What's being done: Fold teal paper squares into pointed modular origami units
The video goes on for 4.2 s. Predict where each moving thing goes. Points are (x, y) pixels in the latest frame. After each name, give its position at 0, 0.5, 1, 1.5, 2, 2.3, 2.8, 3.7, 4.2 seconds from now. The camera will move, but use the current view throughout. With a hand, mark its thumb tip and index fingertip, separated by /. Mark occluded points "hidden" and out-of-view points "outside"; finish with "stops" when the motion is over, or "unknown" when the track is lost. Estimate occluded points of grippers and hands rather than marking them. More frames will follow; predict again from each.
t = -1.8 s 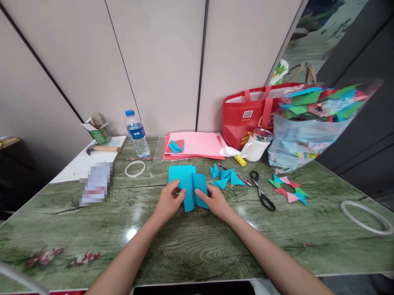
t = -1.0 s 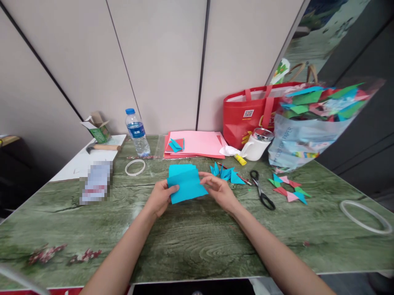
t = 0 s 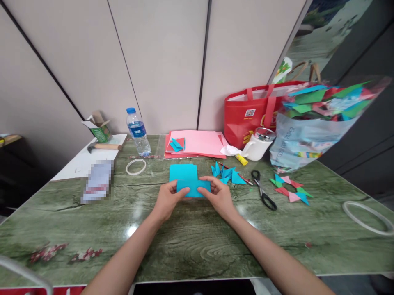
left hand: (190, 189)/(191, 186) (192, 191)/(192, 187) (191, 187)/(192, 190) (191, 188)/(190, 193) (190, 188)/(191, 193) (191, 188)/(191, 192) (191, 188)/(191, 192) (200, 197)/(198, 195) (196, 197)/(190, 184)

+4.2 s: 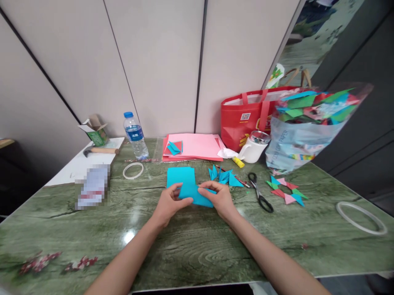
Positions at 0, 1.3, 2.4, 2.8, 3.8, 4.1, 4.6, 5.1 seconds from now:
teal paper square: (195, 195) (190, 193) (191, 192) (193, 184) (188, 185) (191, 185) (194, 189) (194, 189)
left hand: (194, 200)/(188, 187) (193, 200)/(187, 197) (193, 200)/(187, 196) (180, 187)/(175, 176) (189, 190)/(189, 184) (183, 188)/(183, 180) (186, 203)/(195, 197) (192, 209)/(197, 204)
right hand: (199, 190)/(200, 189) (191, 204)/(194, 198) (193, 198)/(196, 194) (199, 190)/(203, 185) (192, 199)/(194, 181) (201, 189)/(201, 177) (203, 185)/(203, 169) (203, 187)/(197, 182)

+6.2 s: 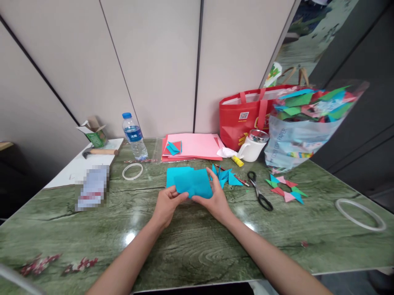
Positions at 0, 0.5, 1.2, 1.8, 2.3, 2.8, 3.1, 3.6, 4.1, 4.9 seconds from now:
left hand: (189, 194)/(189, 190) (189, 194)/(189, 189) (190, 194)/(190, 191) (190, 195)/(190, 193) (191, 195)/(189, 193) (190, 195)/(189, 193) (190, 195)/(189, 195) (190, 194)/(188, 194) (184, 192)/(185, 190) (181, 186)/(175, 176)
right hand: (193, 196)/(206, 170) (192, 198)/(196, 185) (193, 197)/(195, 192) (192, 198)/(194, 189) (192, 197)/(194, 189) (193, 196)/(195, 188) (191, 198)/(196, 182) (193, 198)/(197, 182) (196, 197)/(199, 179) (199, 190)/(195, 185)

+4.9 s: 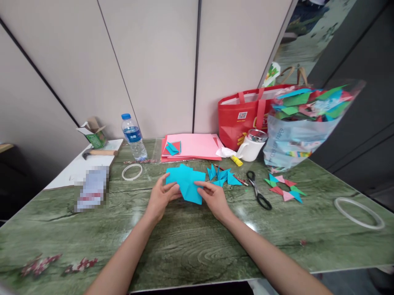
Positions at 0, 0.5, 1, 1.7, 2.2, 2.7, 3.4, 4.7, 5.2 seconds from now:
left hand: (180, 186)/(174, 176) (183, 191)/(185, 186) (181, 190)/(182, 182) (191, 199)/(189, 185) (193, 198)/(190, 187) (192, 198)/(191, 188) stops
right hand: (198, 190)/(194, 185) (197, 192)/(193, 185) (193, 201)/(189, 193) (194, 192)/(197, 189) (194, 192)/(196, 191) stops

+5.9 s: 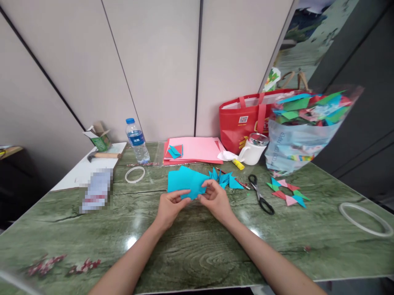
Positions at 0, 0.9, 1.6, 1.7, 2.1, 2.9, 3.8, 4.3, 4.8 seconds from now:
teal paper square: (190, 183) (193, 197) (191, 191) (192, 189) (194, 188) stops
left hand: (192, 199)/(191, 192) (184, 195)/(184, 184) (183, 191)/(184, 181) (185, 194)/(186, 182) (191, 199)/(190, 183) (192, 199)/(190, 182) (192, 200)/(191, 186) stops
right hand: (199, 196)/(203, 188) (198, 196)/(197, 193) (191, 208)/(190, 201) (191, 205)/(192, 201) (194, 196)/(198, 194) (194, 197)/(198, 194) (195, 196)/(195, 194) (195, 195)/(195, 195) (190, 200)/(195, 195)

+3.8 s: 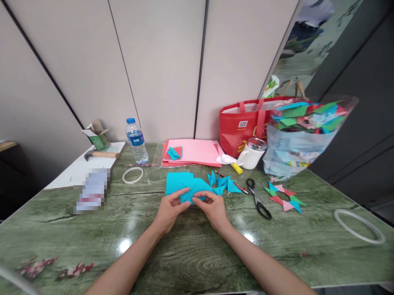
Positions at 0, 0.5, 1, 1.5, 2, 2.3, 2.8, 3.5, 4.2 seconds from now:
teal paper square: (195, 191) (195, 191) (193, 190) (187, 187) (185, 194) (186, 189) (186, 193) (187, 193) (189, 190)
left hand: (191, 203)/(190, 189) (190, 203)/(189, 189) (189, 202)/(187, 189) (183, 197)/(181, 184) (180, 195)/(178, 182) (181, 193)/(176, 178) (181, 194)/(182, 186) (184, 198)/(184, 185) (188, 199)/(185, 185)
right hand: (194, 199)/(194, 197) (193, 199)/(194, 198) (189, 203)/(194, 198) (198, 198)/(201, 190) (194, 201)/(193, 195) (194, 197)/(195, 194) (195, 203)/(189, 194) (191, 208)/(190, 200) (194, 198)/(197, 197)

